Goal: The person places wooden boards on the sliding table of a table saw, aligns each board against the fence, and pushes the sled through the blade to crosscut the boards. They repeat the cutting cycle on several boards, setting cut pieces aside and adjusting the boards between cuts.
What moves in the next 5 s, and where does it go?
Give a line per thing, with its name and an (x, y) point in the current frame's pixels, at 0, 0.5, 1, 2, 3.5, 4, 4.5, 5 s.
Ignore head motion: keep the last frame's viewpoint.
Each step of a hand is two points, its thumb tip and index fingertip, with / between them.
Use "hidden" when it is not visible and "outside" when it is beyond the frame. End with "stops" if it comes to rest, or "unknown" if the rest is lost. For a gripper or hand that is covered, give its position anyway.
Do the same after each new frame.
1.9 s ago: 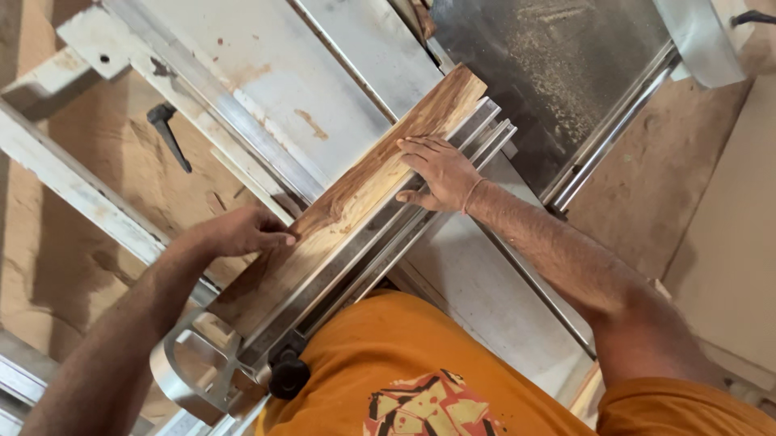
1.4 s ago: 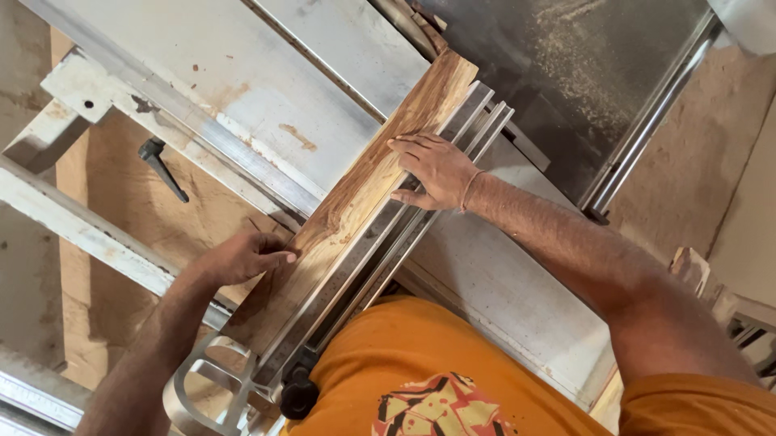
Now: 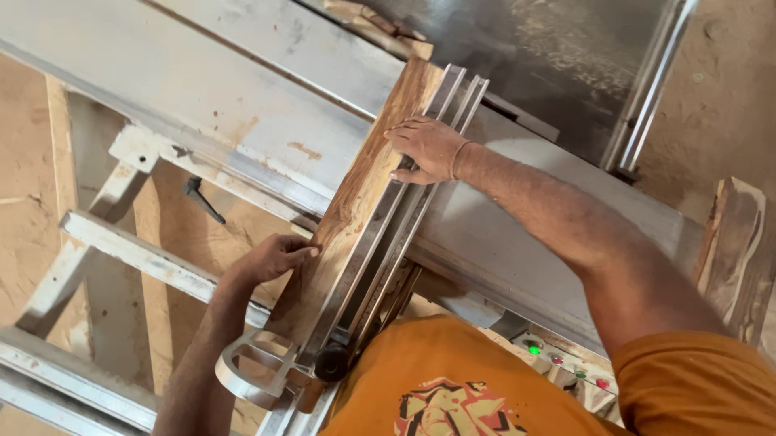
light brown wooden board: (355, 203) (338, 183) (364, 36) outside hidden hidden hidden hidden
wooden board with dark oval grain: (730, 248) (730, 248) (730, 248) (730, 248) (658, 335) (696, 408) (504, 321) (295, 166)
sliding saw table with aluminium fence: (412, 200) (418, 175) stops
left hand: (313, 252)/(311, 245) (305, 236)/(301, 241) (287, 123)/(281, 107) (499, 361)/(493, 357) (510, 329)/(505, 332) (428, 383)/(427, 354) (335, 391)/(322, 361) (130, 272)/(139, 264)
right hand: (393, 175)/(390, 139) (382, 228)/(392, 201) (545, 367)/(540, 355) outside (509, 370)/(497, 356) (577, 310)/(534, 302) (565, 262)/(520, 248) (371, 111)/(369, 125)

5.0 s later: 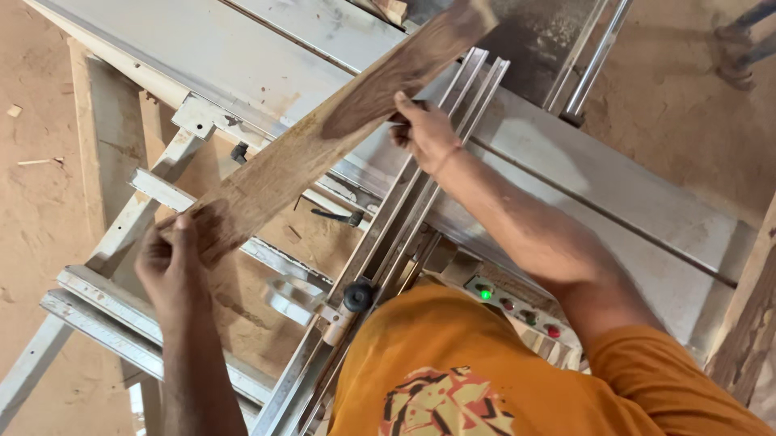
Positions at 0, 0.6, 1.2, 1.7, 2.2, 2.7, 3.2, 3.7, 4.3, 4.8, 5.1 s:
wooden board with dark oval grain: (333, 131) (349, 137) (348, 138) (356, 159) (365, 174) (385, 183) (393, 185) (374, 187) (377, 183) (385, 185) (391, 193)
sliding saw table with aluminium fence: (436, 157) (436, 157) (436, 157) (436, 157) (436, 157) (436, 157) (436, 157) (429, 178) (429, 175) (438, 175) (451, 182)
metal flip stop with black knob: (303, 305) (303, 305) (303, 305) (303, 305) (305, 318) (306, 325) (279, 325) stops
left hand: (188, 222)/(194, 218) (234, 222)/(244, 231) (233, 229)/(247, 234) (262, 238)/(256, 241) (233, 276)/(276, 287) (252, 279)/(288, 280) (300, 228)/(301, 233) (343, 217)/(333, 235) (348, 236)/(325, 256) (350, 231)/(348, 235) (355, 220)/(341, 230)
right hand: (399, 95)/(396, 109) (372, 112)/(375, 121) (347, 164)/(342, 139) (356, 175)/(352, 145) (372, 181)/(365, 156) (384, 186)/(382, 165) (386, 194)/(376, 171) (408, 175)/(398, 128) (408, 180)/(402, 137) (418, 180)/(409, 138) (429, 165)/(416, 131)

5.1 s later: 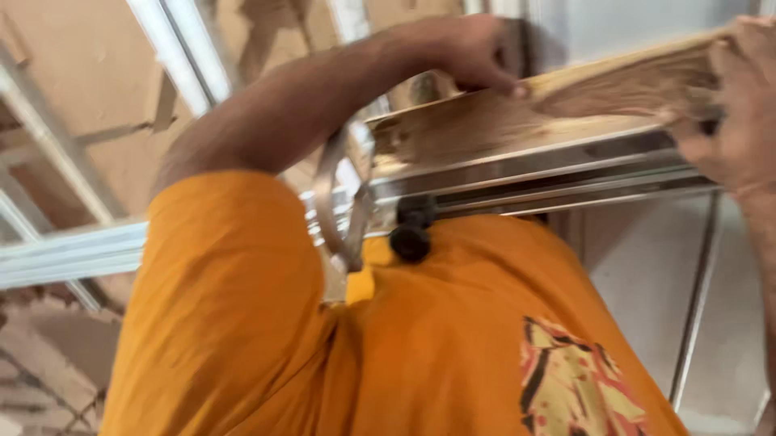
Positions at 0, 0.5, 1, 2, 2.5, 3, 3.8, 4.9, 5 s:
wooden board with dark oval grain: (582, 103) (618, 90) (577, 96) (585, 98) (583, 101) (573, 93) (699, 6) (623, 24) (652, 25)
sliding saw table with aluminium fence: (655, 170) (686, 158) (651, 152) (643, 162) (639, 161) (643, 147) (675, 167) stops
left hand: (514, 95)/(487, 84) (505, 87)/(512, 69) (488, 98)/(450, 94) (479, 100)/(455, 92) (482, 98)/(454, 92) (494, 92)/(465, 80) (543, 36)/(536, 22) (416, 12)/outside (461, 35)/(449, 6)
right hand: (663, 114)/(720, 57) (654, 111)/(718, 50) (639, 116)/(702, 86) (636, 117)/(690, 111) (640, 110)/(692, 110) (647, 110)/(703, 110) (708, 124)/(724, 100) (607, 68)/outside (627, 73)/outside

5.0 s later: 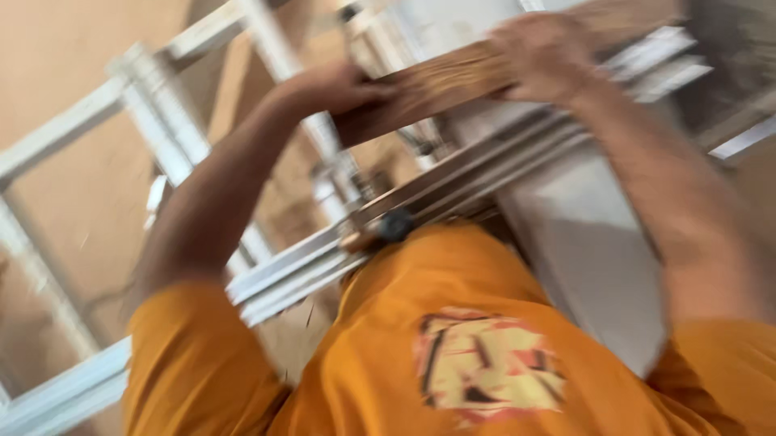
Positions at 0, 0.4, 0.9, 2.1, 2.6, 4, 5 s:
wooden board with dark oval grain: (491, 67) (484, 117) (490, 127) (472, 149) (471, 134) (469, 134) (472, 123)
sliding saw table with aluminium fence: (558, 127) (558, 127) (558, 127) (541, 161) (526, 156) (524, 162) (529, 150)
left hand: (390, 96)/(379, 92) (400, 157)/(387, 149) (399, 165)/(391, 158) (407, 173)/(404, 175) (394, 173)/(390, 177) (397, 163)/(398, 161) (397, 154)/(394, 159)
right hand: (496, 100)/(488, 34) (502, 117)/(517, 80) (505, 132)/(521, 94) (526, 144)/(550, 111) (515, 137)/(541, 113) (519, 129)/(545, 98) (528, 107)/(553, 95)

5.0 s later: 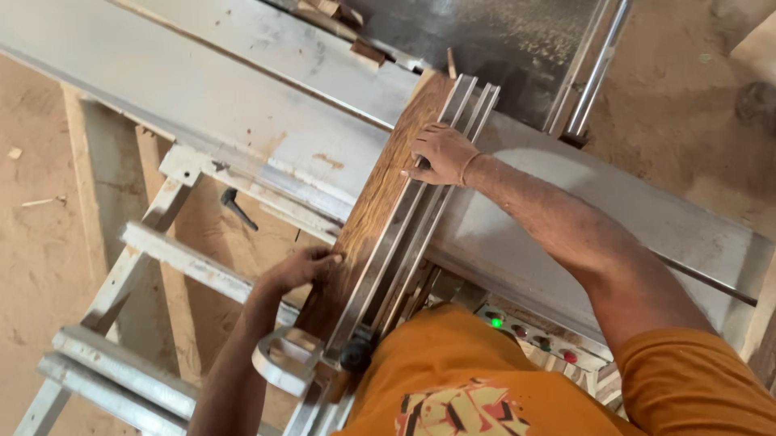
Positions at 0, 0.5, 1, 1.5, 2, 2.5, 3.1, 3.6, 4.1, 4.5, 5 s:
wooden board with dark oval grain: (378, 200) (390, 208) (365, 151) (184, 175) (121, 303) (234, 364) outside outside hidden hidden hidden
dark striped wooden board: hidden hidden hidden hidden hidden outside outside outside outside outside (754, 380)
small wooden offcut: (451, 63) (451, 58) (557, 73) (626, 243) hidden hidden hidden hidden hidden hidden hidden
left hand: (339, 257)/(341, 260) (348, 270)/(353, 269) (302, 242)/(289, 244) (184, 262)/(164, 269) (131, 338)/(141, 332) (269, 386)/(237, 333) (528, 410)/(532, 388) (537, 406)/(531, 385) (546, 409)/(535, 387) (532, 400)/(518, 384) (571, 389)/(560, 381)
right hand: (407, 167)/(418, 148) (443, 65)/(470, 69) (548, 92)/(548, 102) (620, 247)/(615, 251) (622, 198)/(604, 185) (322, 430)/(320, 339) outside outside outside outside (560, 409)/(550, 399)

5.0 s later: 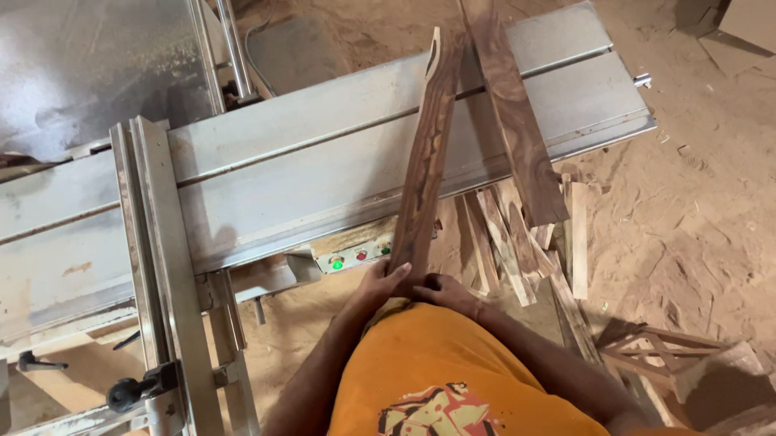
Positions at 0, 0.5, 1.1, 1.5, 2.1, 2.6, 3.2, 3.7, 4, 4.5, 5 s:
dark striped wooden board: (427, 157) (359, 220) (161, 317) (65, 388) outside (37, 325) (71, 298) (63, 280) (45, 282) (53, 269) (62, 262)
sliding saw table with aluminium fence: (155, 218) (155, 218) (155, 218) (155, 218) (155, 218) (155, 218) (155, 218) (155, 218) (171, 219) (190, 220) (191, 217)
metal flip stop with black knob: (152, 406) (152, 406) (152, 406) (152, 406) (152, 406) (152, 406) (123, 433) outside outside stops
left hand: (404, 266)/(405, 266) (297, 346)/(295, 329) (186, 405)/outside (170, 424)/outside outside outside outside/(87, 424) outside/(80, 432) (76, 381)/(99, 377) (152, 324)/(179, 338) (147, 325)/(175, 340)
right hand: (418, 286)/(418, 284) (423, 199)/(401, 208) (332, 194)/(312, 190) (313, 158)/(286, 159) outside (116, 326)/(33, 344) (139, 313)/(107, 297) (147, 313)/(117, 306) (132, 286)/(117, 259) (137, 268)/(133, 236) (131, 265)/(135, 228)

